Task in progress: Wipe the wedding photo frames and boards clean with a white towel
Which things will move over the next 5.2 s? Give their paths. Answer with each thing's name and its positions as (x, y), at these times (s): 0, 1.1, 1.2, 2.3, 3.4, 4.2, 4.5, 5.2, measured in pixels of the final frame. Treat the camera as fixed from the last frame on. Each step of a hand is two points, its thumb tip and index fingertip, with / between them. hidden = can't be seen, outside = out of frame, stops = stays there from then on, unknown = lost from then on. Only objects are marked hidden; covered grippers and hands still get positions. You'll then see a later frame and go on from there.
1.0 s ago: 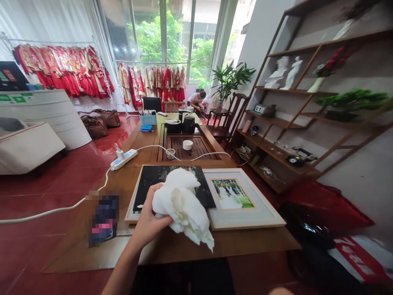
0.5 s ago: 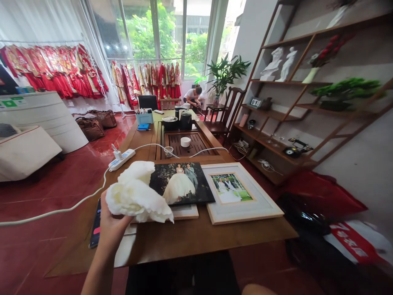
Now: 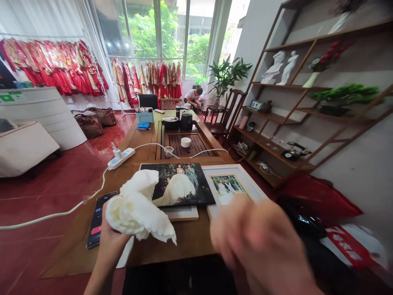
white towel: (139, 209) (147, 207) (148, 207) (146, 206) (141, 205) (144, 205) stops
dark wedding photo board: (176, 184) (175, 185) (175, 185) (177, 183) hidden (234, 185) (234, 187) (237, 190)
left hand: (141, 220)/(121, 197) (144, 214)/(129, 195) stops
right hand: (220, 214)/(211, 199) (200, 181)/(205, 186) (199, 181)/(204, 184) (198, 175)/(204, 175) unknown

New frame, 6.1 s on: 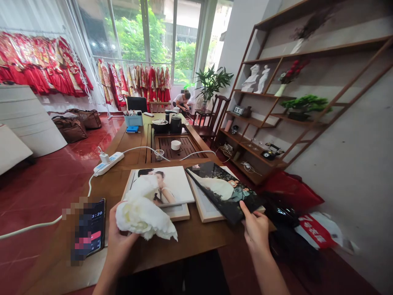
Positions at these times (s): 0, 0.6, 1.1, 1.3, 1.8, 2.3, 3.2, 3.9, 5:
white towel: (145, 211) (146, 212) (148, 213) (148, 214) (148, 215) (141, 215) (141, 217) (139, 220) (163, 206)
dark wedding photo board: (223, 188) (224, 190) (224, 191) (223, 191) (219, 206) stops
white wedding photo board: (164, 186) (164, 186) (164, 186) (164, 186) (164, 186) (161, 188) (162, 184) (178, 167) (234, 190)
left hand: (143, 223)/(126, 203) (143, 223)/(126, 204) (145, 224)/(128, 205) (146, 224)/(128, 205) (145, 226)/(128, 206) (139, 227)/(121, 205) (129, 235)/(128, 212) (129, 242)/(122, 223) (140, 209)/(132, 189)
right hand: (240, 203)/(251, 211) (242, 213)/(253, 214) (240, 217)/(250, 217) (240, 218)/(250, 216) (245, 216)/(255, 218) (188, 193)/(189, 188) (183, 186)/(185, 185) (206, 176)/(209, 174) (261, 211)/(265, 212)

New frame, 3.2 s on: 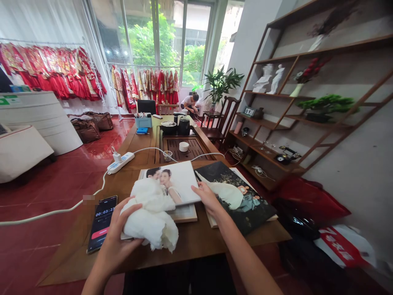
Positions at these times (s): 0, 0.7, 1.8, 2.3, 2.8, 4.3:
white towel: (150, 215) (149, 217) (171, 205) stops
white wedding photo board: (172, 184) (188, 167) (244, 192) (245, 193) (244, 196) (247, 197)
left hand: (141, 229)/(141, 207) (142, 235)/(136, 216) (151, 206)/(143, 186) (101, 210)/(103, 208) (92, 232)/(96, 219) (178, 223)/(177, 202)
right hand: (191, 186)/(194, 186) (216, 177)/(218, 176) (273, 216)/(278, 217) (270, 216)/(274, 217) (265, 217)/(271, 217) (258, 215)/(268, 218)

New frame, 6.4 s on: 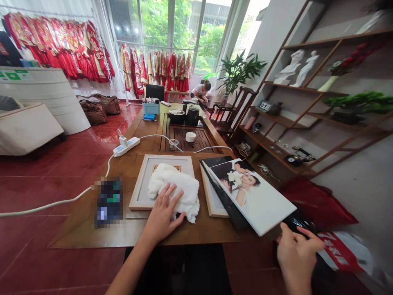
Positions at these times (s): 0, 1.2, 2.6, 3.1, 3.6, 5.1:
white towel: (176, 189) (169, 187) (183, 177) (182, 176) (182, 177) (186, 177)
left hand: (181, 212)/(185, 193) (111, 223)/(106, 208) (156, 213)/(159, 208) (157, 203)/(159, 202) (157, 188)/(154, 177) (157, 189)/(155, 178)
right hand: (279, 224)/(299, 229) (165, 195)/(172, 172) (193, 180)/(187, 166) (173, 178)/(176, 159) (176, 180)/(174, 167) (178, 177)/(174, 170)

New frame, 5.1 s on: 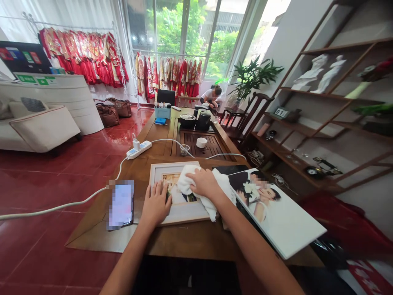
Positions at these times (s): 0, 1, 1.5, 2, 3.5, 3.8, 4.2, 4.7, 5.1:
white towel: (198, 185) (197, 184) (195, 190) (195, 199) (189, 190) (195, 181) (194, 179) (197, 182) (193, 191)
right hand: (192, 185)/(187, 177) (190, 181)/(187, 172) (189, 191)/(183, 182) (192, 203)/(184, 195) (181, 194)/(176, 184) (187, 182)/(184, 174) (186, 179)/(183, 170) (190, 184)/(185, 176) (188, 193)/(182, 184)

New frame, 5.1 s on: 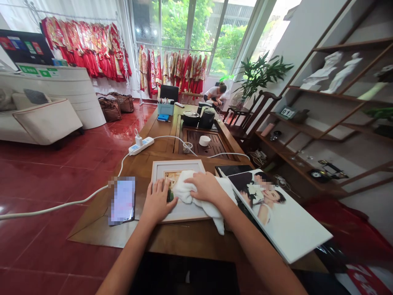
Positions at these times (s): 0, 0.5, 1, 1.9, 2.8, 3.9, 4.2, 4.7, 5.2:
white towel: (196, 191) (198, 197) (198, 193) (191, 189) (195, 194) (204, 185) (202, 193) stops
right hand: (192, 192)/(186, 183) (194, 199)/(187, 189) (194, 194)/(188, 184) (181, 193)/(175, 183) (188, 196)/(182, 186) (196, 185)/(194, 174) (193, 195)/(187, 184) (192, 197)/(187, 185) (190, 197)/(185, 185)

